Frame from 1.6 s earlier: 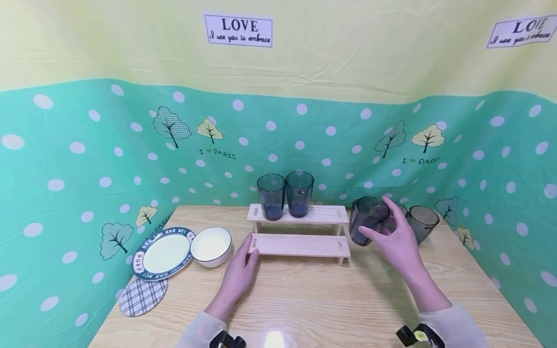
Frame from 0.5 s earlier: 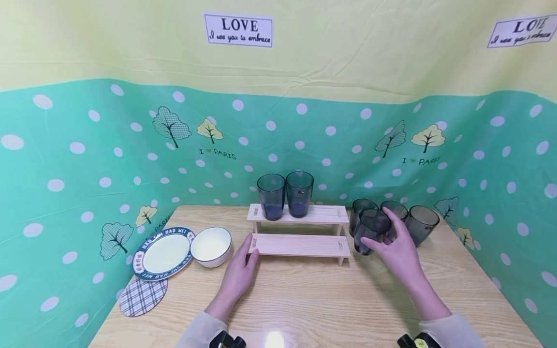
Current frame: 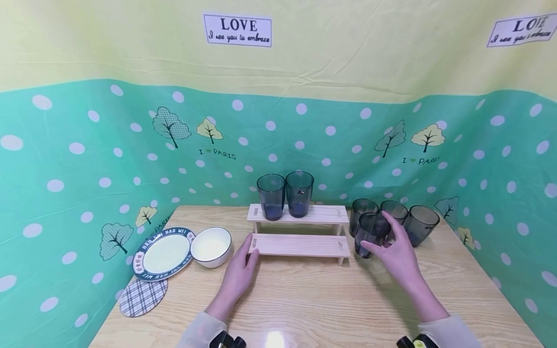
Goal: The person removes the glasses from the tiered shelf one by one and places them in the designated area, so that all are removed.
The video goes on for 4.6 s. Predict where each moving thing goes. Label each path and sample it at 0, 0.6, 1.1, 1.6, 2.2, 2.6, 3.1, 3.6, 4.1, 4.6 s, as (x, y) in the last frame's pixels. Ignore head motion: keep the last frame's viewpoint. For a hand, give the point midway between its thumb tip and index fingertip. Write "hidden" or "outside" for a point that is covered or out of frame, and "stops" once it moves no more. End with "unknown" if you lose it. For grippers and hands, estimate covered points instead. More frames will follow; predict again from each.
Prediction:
right hand: (372, 227) (370, 232) (369, 234) (370, 236) (372, 230) (368, 214) (347, 201) (327, 193) (313, 187) (303, 184)

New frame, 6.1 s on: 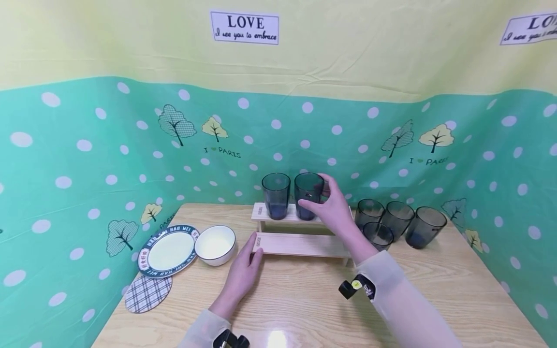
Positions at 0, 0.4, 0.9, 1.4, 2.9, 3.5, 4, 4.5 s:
dark translucent drinking glass: (308, 195) (319, 200) (350, 207) (382, 210) (422, 238) (413, 243) (409, 245) (409, 246)
right hand: (307, 187) (318, 192) (348, 197) (383, 198) (423, 228) (416, 236) (411, 238) (411, 238)

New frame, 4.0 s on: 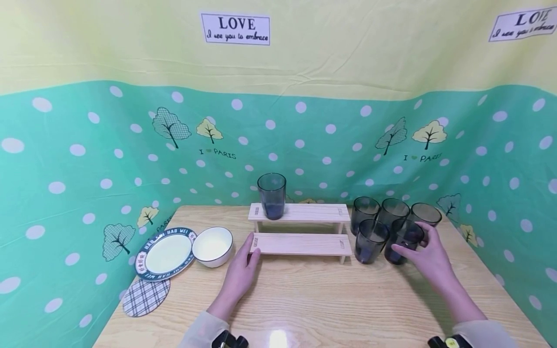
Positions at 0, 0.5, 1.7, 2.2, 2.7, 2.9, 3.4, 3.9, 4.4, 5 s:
right hand: (407, 235) (406, 235) (370, 196) (342, 187) (316, 182) (306, 181) (286, 180) (275, 179) (268, 182) (271, 185)

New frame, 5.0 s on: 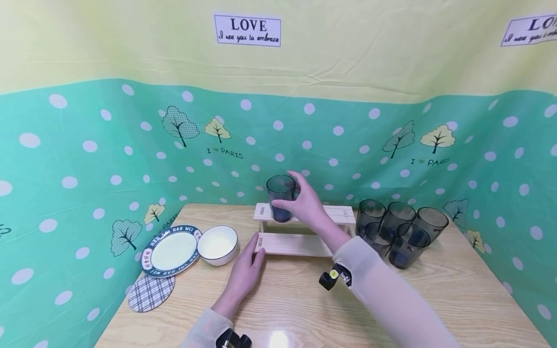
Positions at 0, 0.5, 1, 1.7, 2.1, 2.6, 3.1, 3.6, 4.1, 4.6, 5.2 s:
dark translucent drinking glass: (281, 198) (291, 202) (306, 207) (342, 218) (367, 221) (391, 224) (414, 226) (438, 228) (462, 233) (464, 244) (448, 253)
right hand: (278, 186) (287, 190) (302, 196) (340, 206) (366, 208) (392, 211) (417, 212) (442, 214) (470, 218) (475, 230) (457, 238)

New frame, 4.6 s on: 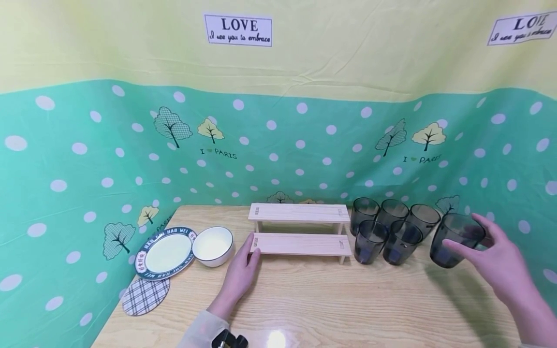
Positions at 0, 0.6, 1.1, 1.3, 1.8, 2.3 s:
dark translucent drinking glass: (455, 240) (440, 248) (435, 249) stops
right hand: (465, 226) (449, 234) (442, 236) (441, 235) stops

